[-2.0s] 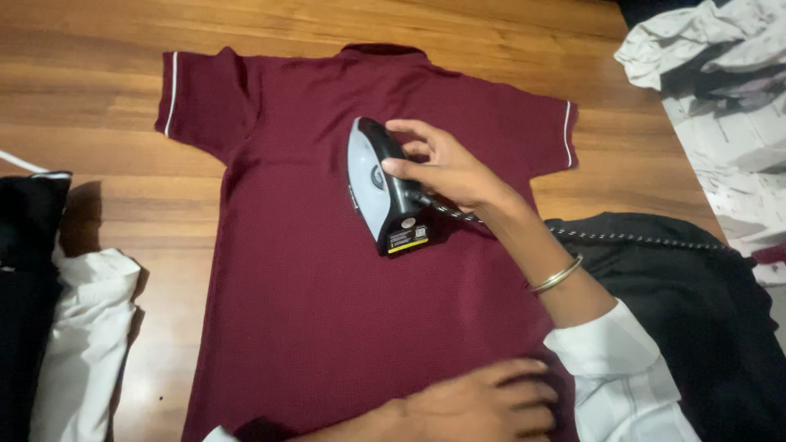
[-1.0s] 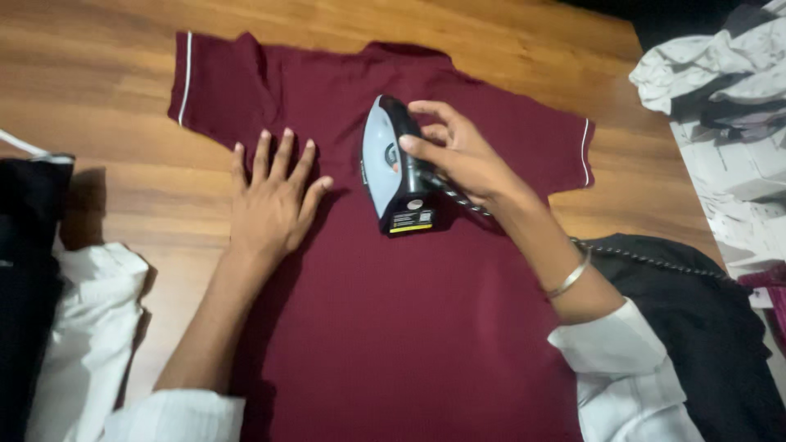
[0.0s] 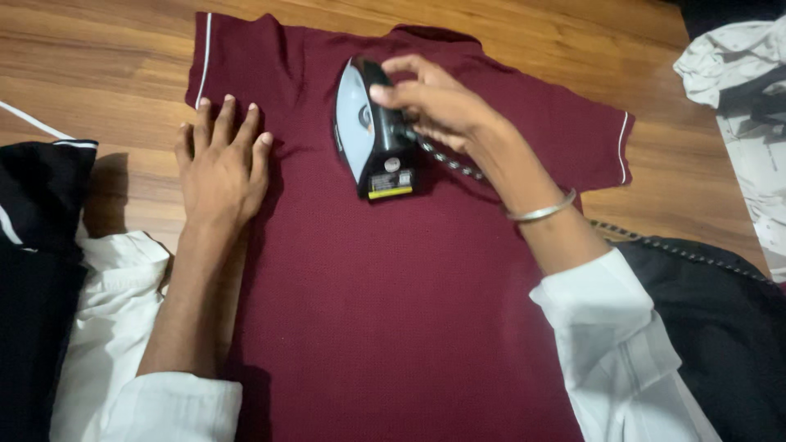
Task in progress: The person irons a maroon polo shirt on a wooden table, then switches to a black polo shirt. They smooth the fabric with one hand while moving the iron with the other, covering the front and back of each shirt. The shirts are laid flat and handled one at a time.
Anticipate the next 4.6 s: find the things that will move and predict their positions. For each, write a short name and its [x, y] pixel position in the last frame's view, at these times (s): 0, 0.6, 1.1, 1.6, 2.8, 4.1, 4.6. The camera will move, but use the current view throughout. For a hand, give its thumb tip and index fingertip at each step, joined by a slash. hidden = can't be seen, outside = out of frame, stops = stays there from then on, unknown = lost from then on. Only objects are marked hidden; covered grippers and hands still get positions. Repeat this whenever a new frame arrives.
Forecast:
light blue and black iron: [373, 129] [344, 162] [345, 249] [377, 130] [392, 139] [365, 127] [357, 95]
left hand: [264, 135]/[252, 104] [267, 136]/[256, 104] [265, 134]/[256, 103] [267, 133]/[254, 101] [269, 134]/[257, 102] [268, 129]/[247, 99] [256, 122]/[222, 102]
right hand: [373, 97]/[379, 70] [343, 136]/[347, 93] [352, 244]/[334, 189] [381, 100]/[374, 74] [399, 105]/[407, 80] [373, 93]/[365, 68] [360, 52]/[356, 38]

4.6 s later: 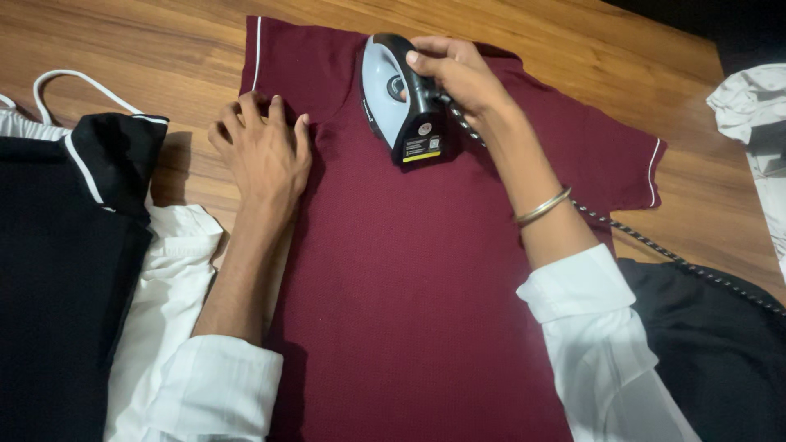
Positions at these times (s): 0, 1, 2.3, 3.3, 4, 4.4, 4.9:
light blue and black iron: [400, 98] [392, 92] [344, 94] [319, 85] [328, 85] [317, 81] [347, 60]
left hand: [303, 119]/[273, 99] [303, 119]/[266, 97] [307, 124]/[269, 92] [297, 128]/[260, 96] [290, 126]/[277, 107] [282, 131]/[275, 115] [275, 126]/[262, 110]
right hand: [408, 57]/[404, 44] [393, 42]/[394, 32] [338, 49]/[338, 33] [327, 67]/[335, 26] [340, 53]/[348, 33] [332, 65]/[338, 31] [357, 31]/outside

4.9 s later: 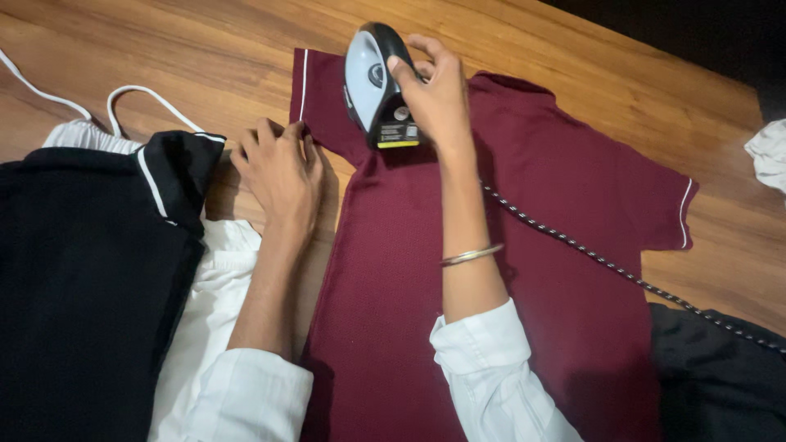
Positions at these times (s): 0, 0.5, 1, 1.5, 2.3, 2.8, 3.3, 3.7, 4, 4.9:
light blue and black iron: [381, 86] [367, 100] [377, 111] [388, 111] [458, 95] [444, 142] [532, 161] [550, 165] [556, 166] [580, 168]
left hand: [310, 141]/[300, 126] [323, 128]/[315, 111] [322, 106]/[298, 74] [331, 108]/[325, 79] [332, 117]/[324, 82] [334, 117]/[326, 84] [333, 119]/[325, 85] [332, 116]/[324, 85] [331, 117]/[323, 87] [422, 147]/[415, 106]
right hand: [392, 61]/[410, 35] [366, 85]/[385, 48] [374, 99]/[396, 51] [389, 101]/[400, 59] [460, 76]/[482, 47] [456, 130]/[465, 95] [548, 159]/[564, 124] [570, 158]/[585, 127] [575, 161]/[591, 130] [599, 158]/[611, 129]

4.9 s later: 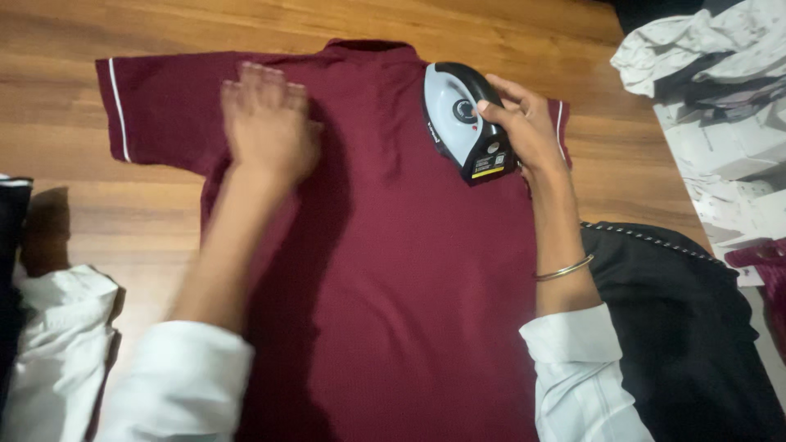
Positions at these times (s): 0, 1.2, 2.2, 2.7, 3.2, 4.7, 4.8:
light blue and black iron: [468, 122] [477, 113] [488, 115] [460, 125] [476, 135] [554, 136] [554, 133]
left hand: [311, 132]/[290, 88] [387, 148]/[375, 112] [388, 148]/[374, 112] [387, 147]/[374, 111] [386, 146]/[374, 109] [438, 182]/[429, 144] [435, 181]/[428, 144]
right hand: [481, 109]/[486, 78] [493, 101]/[504, 73] [500, 96]/[513, 71] [473, 111]/[480, 75] [488, 120]/[495, 83] [570, 119]/[578, 96] [570, 114]/[581, 92]

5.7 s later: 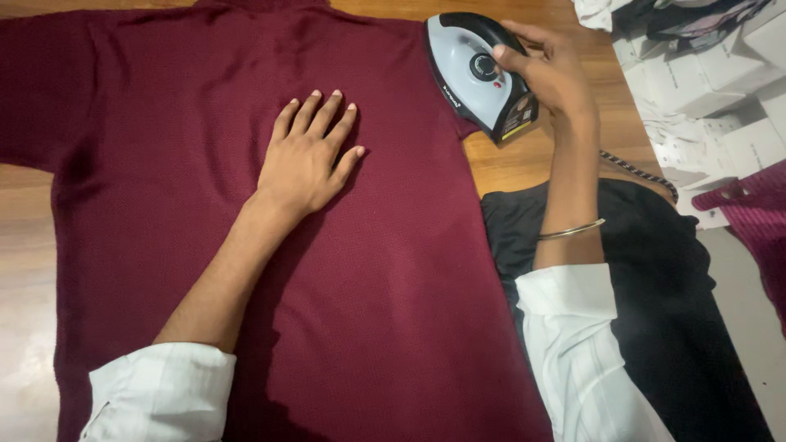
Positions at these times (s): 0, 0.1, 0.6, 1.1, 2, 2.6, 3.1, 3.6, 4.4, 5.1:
light blue and black iron: [480, 76] [486, 81] [498, 79] [507, 81] [515, 65] [536, 63] [530, 81] [561, 47] [578, 38] [576, 31]
left hand: [359, 149]/[349, 105] [359, 148]/[349, 105] [359, 148]/[350, 105] [359, 149]/[349, 105] [357, 150]/[347, 107] [358, 149]/[348, 106] [358, 148]/[348, 103] [356, 148]/[346, 106] [357, 146]/[348, 104] [324, 117]/[317, 78]
right hand: [493, 53]/[500, 21] [501, 62]/[506, 26] [513, 58]/[521, 27] [526, 65]/[533, 29] [534, 42]/[544, 4] [550, 36]/[576, 16] [550, 61]/[556, 25] [576, 42]/[609, 34] [538, 83]/[587, 76] [447, 103]/[457, 78]

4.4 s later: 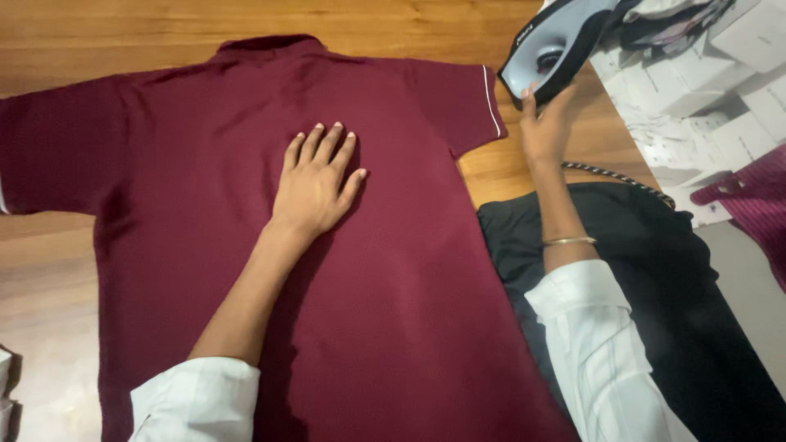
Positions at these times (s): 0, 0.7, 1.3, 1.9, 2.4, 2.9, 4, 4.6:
light blue and black iron: [556, 49] [539, 50] stops
maroon polo shirt: [319, 264] [319, 264] [325, 249] [329, 270] [460, 440] outside [579, 319] [521, 348]
left hand: [361, 172]/[349, 134] [328, 149]/[319, 114] [144, 105]/[130, 97] [86, 102]/[153, 99] outside/[104, 67] [585, 394]/[652, 232] [450, 270]/[448, 220] [168, 316]/[168, 280]
right hand: [526, 93]/[573, 81] [440, 123]/[447, 99] [408, 89]/[411, 82] [512, 91]/[490, 60] unknown

